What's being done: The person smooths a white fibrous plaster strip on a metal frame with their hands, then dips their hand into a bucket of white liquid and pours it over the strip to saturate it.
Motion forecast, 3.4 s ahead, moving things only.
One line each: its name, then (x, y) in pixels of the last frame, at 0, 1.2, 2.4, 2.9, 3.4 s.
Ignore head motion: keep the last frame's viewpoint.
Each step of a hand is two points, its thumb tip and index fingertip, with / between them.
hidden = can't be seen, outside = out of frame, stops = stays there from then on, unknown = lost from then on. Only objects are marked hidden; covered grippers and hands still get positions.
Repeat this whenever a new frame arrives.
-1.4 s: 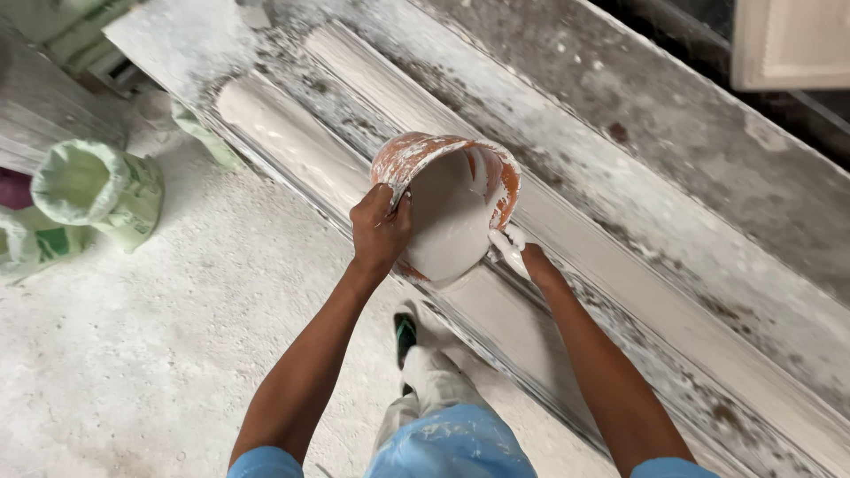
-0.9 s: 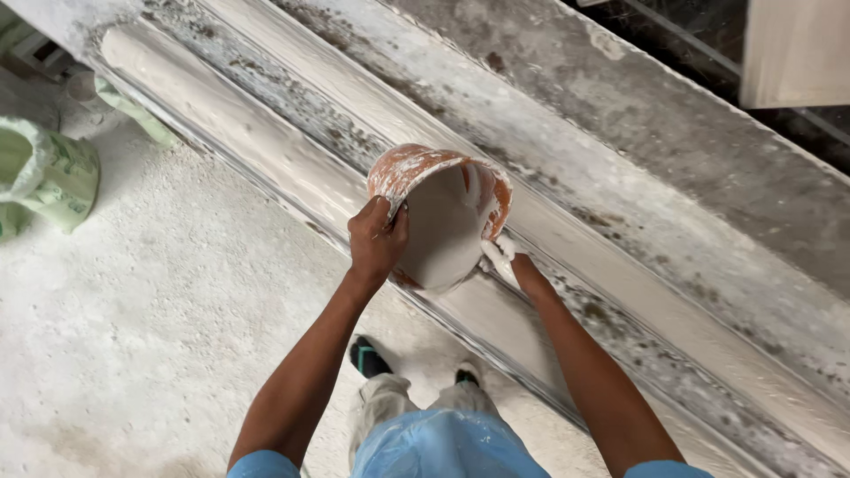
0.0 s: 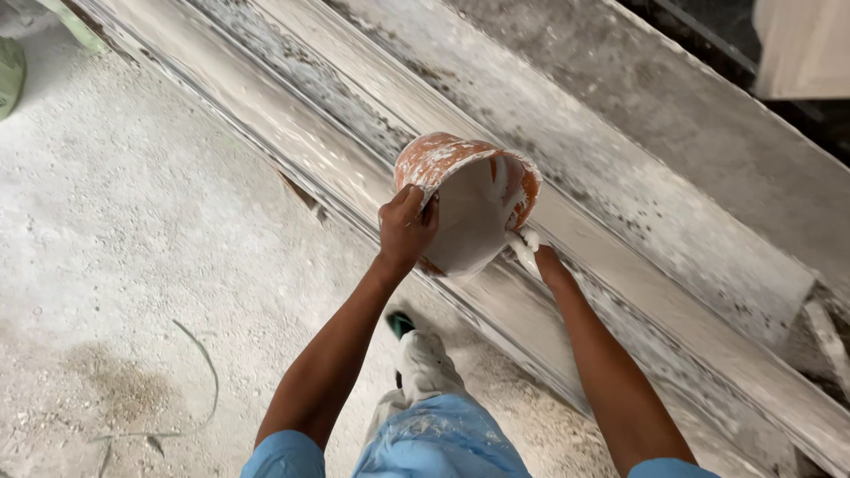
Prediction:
orange plaster-coated bucket: (466, 204) (743, 422) (490, 288) (302, 121) outside
left hand: (434, 196)/(423, 204) (751, 435)/(743, 448) (416, 285)/(403, 282) (206, 100)/(200, 95) outside
right hand: (499, 232)/(496, 241) (755, 426)/(737, 426) (557, 274)/(558, 285) (379, 119)/(388, 137) outside

